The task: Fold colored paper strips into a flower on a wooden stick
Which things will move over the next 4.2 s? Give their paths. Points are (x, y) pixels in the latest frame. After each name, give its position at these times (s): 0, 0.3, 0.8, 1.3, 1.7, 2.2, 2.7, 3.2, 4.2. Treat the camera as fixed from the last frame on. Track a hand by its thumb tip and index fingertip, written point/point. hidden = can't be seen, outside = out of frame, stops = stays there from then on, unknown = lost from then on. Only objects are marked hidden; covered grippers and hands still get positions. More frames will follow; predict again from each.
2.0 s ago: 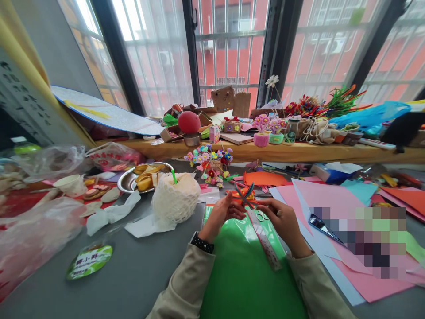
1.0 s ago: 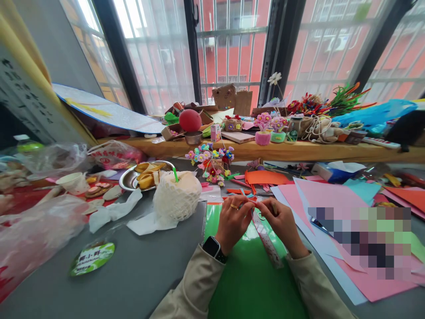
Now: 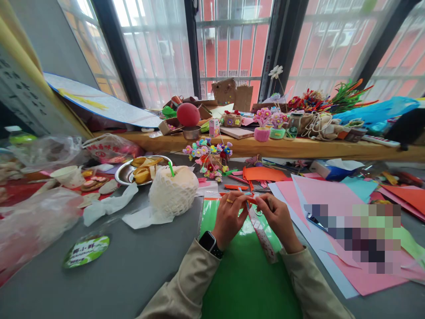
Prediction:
red and yellow paper flower: (251, 200) (250, 201) (248, 204) (248, 206) (250, 210) (251, 216) (252, 227) (249, 221) (250, 220)
thin wooden stick: hidden hidden hidden (252, 199) (244, 204) (244, 208) hidden hidden hidden
left hand: (247, 206)/(250, 199) (247, 207)/(250, 200) (247, 210)/(249, 203) (248, 207)/(247, 204) (249, 208)/(247, 205) (252, 210)/(249, 207) (257, 217)/(252, 212) (252, 209)/(249, 206) (251, 207)/(248, 205)
right hand: (257, 202)/(255, 206) (257, 202)/(256, 208) (252, 204)/(250, 206) (253, 210)/(249, 202) (252, 208)/(253, 204) (252, 208)/(257, 207) (253, 209)/(257, 215) (254, 204)/(255, 209) (253, 207)/(256, 209)

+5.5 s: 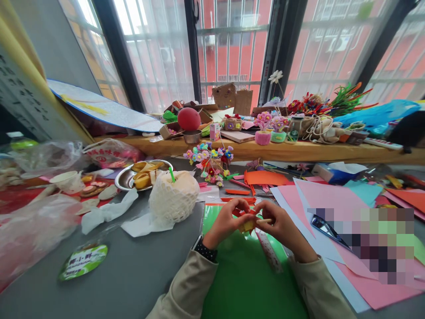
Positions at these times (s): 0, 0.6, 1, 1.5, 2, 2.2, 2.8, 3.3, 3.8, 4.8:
red and yellow paper flower: (249, 223) (250, 215) (249, 217) (251, 231) (253, 233) (253, 233) (253, 233) (253, 232) (254, 232) (254, 229)
thin wooden stick: hidden (256, 231) (255, 231) hidden hidden hidden hidden (265, 223) stops
left hand: (255, 216)/(250, 212) (248, 214)/(251, 211) (246, 216)/(250, 215) (254, 219)/(252, 216) (254, 222)/(253, 217) (255, 222)/(252, 217) (255, 222)/(251, 217) (255, 220)/(252, 215) (256, 220)/(251, 215) (253, 216)/(249, 213)

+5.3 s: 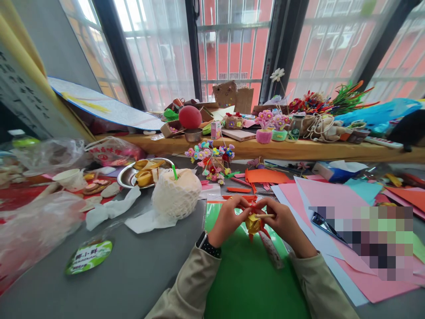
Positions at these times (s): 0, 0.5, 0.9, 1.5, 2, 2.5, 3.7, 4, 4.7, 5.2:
red and yellow paper flower: (253, 222) (254, 210) stops
thin wooden stick: (265, 215) (269, 210) (265, 205) (266, 206) (265, 206) (265, 205) (267, 203) (264, 206) (266, 212) (265, 209)
left hand: (252, 209)/(250, 209) (258, 213)/(252, 200) (258, 216)/(253, 202) (259, 217)/(254, 203) (260, 218)/(254, 206) (259, 217)/(255, 206) (263, 222)/(256, 202) (262, 221)/(256, 201) stops
right hand: (257, 212)/(257, 211) (263, 205)/(258, 197) (262, 206)/(258, 200) (262, 206)/(256, 196) (261, 205)/(255, 203) stops

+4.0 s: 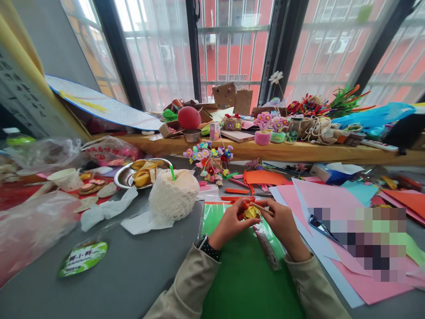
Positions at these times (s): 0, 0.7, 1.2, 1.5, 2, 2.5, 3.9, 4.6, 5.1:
left hand: (260, 223)/(254, 202) (259, 221)/(253, 201) (257, 223)/(255, 203) (257, 224)/(253, 198) (257, 225)/(255, 200) (257, 225)/(255, 199) (254, 209)/(249, 197) (259, 220)/(246, 189) (260, 219)/(246, 191)

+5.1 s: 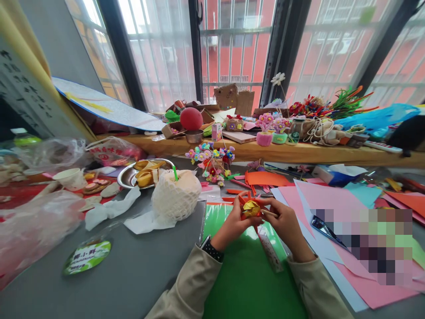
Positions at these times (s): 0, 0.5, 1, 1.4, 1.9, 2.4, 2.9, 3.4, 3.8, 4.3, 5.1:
red and yellow paper flower: (251, 208) (250, 207) (249, 209) (254, 211) (254, 193) (247, 195) (246, 194) (245, 196) (253, 201) stops
thin wooden stick: (268, 212) (265, 206) (263, 209) (273, 196) (266, 202) (258, 225) (257, 224) (262, 236) (267, 205) (269, 209) (267, 197)
left hand: (261, 220)/(248, 191) (259, 216)/(246, 191) (259, 217)/(244, 190) (262, 223)/(253, 191) (247, 202)/(242, 190) (249, 204)/(235, 183) (255, 211)/(241, 187) (249, 205)/(240, 190) (255, 212)/(251, 194) (251, 208)/(245, 190) (251, 210)/(245, 194)
right hand: (263, 210)/(257, 202) (265, 211)/(255, 197) (265, 211)/(251, 203) (271, 202)/(267, 194) (267, 203)/(269, 204) (256, 208)/(258, 209) (256, 209)/(255, 210) (251, 218)/(252, 209) (256, 212)/(258, 194) (257, 212)/(256, 201) (261, 207)/(264, 192)

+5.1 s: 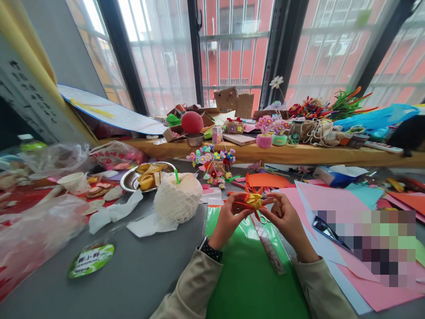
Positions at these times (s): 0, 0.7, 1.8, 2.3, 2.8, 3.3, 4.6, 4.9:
thin wooden stick: (268, 199) (267, 207) (268, 210) (260, 225) (262, 228) (261, 231) (261, 223) (262, 223)
left hand: (252, 212)/(247, 196) (254, 216)/(252, 196) (255, 218)/(253, 197) (255, 219)/(254, 198) (255, 219)/(254, 199) (255, 220)/(253, 199) (253, 216)/(250, 198) (253, 215)/(250, 197)
right hand: (262, 209)/(265, 194) (259, 214)/(257, 200) (261, 213)/(261, 197) (258, 216)/(259, 211) (259, 216)/(257, 213) (259, 217)/(257, 215) (258, 214)/(255, 211) (257, 214)/(256, 210)

